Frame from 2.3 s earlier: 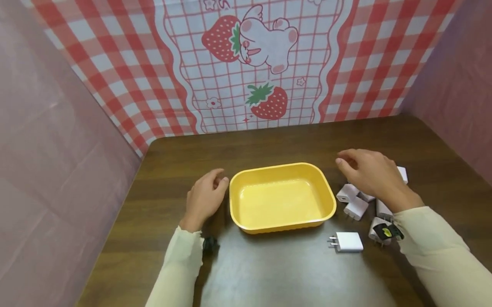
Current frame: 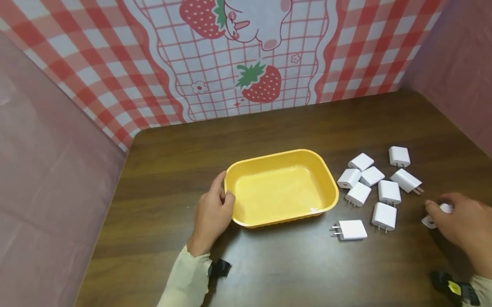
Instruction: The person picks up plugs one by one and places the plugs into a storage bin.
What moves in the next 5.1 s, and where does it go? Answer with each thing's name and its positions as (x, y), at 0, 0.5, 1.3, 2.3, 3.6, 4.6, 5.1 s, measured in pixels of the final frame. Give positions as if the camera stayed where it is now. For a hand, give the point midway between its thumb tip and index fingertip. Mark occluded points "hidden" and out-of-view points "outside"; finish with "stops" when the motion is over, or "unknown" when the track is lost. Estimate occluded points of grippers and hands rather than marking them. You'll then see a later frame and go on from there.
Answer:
white charger plug: (437, 215) (432, 205) (406, 173) (344, 165) (277, 169) (249, 179) (251, 187)
right hand: (444, 200) (439, 192) (407, 160) (343, 154) (281, 161) (249, 172) (250, 180)

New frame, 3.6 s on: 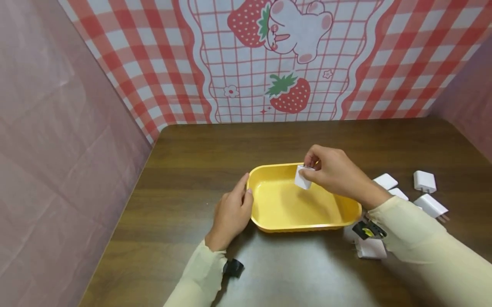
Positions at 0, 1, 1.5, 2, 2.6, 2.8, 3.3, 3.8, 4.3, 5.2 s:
white charger plug: (304, 177) (274, 184) (274, 192) stops
right hand: (308, 170) (275, 177) (275, 185) (275, 186) (277, 184) (280, 179) (301, 173) (333, 170) (365, 180) (416, 211)

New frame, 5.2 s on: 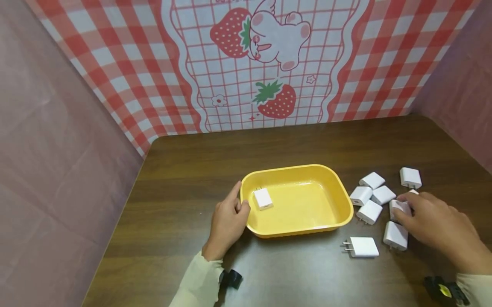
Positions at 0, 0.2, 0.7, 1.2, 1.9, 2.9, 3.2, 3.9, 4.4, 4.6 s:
white charger plug: (399, 210) (399, 210) (397, 209) (397, 208) (400, 206) (394, 194) (384, 187) (349, 182) (327, 177) (316, 177)
right hand: (402, 207) (402, 208) (402, 210) (400, 210) (403, 206) (393, 191) (385, 184) (352, 176) (328, 173) (317, 172)

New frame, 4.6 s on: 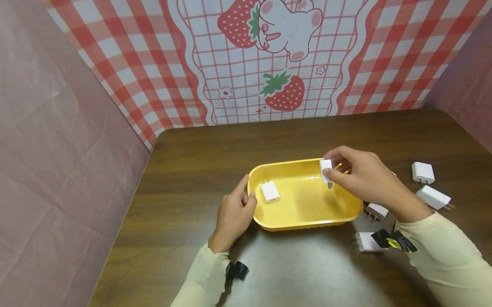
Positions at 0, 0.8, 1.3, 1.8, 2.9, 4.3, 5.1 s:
white charger plug: (327, 171) (298, 178) (288, 178) (283, 183) (290, 188) stops
right hand: (327, 167) (298, 180) (292, 179) (288, 182) (295, 174) (366, 165) (412, 166)

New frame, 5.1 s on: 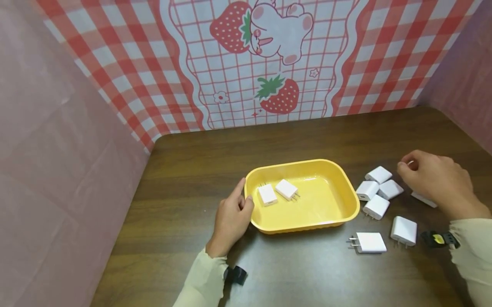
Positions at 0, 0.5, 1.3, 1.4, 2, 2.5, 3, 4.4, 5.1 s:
white charger plug: (411, 165) (416, 167) (416, 167) (416, 167) (416, 168) (414, 166) (406, 164) (350, 164) (319, 177)
right hand: (407, 165) (418, 165) (416, 166) (416, 167) (419, 170) (416, 164) (407, 158) (348, 161) (317, 177)

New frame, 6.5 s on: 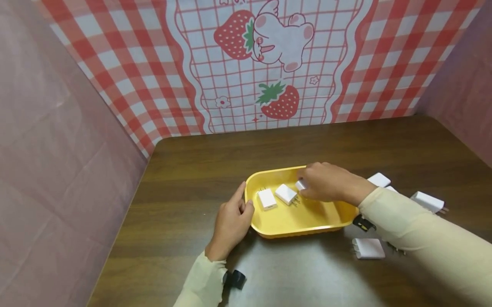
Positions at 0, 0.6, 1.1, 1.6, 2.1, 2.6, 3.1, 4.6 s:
right hand: (304, 189) (305, 190) (303, 186) (307, 186) (323, 185) (350, 185) (377, 194) (388, 205)

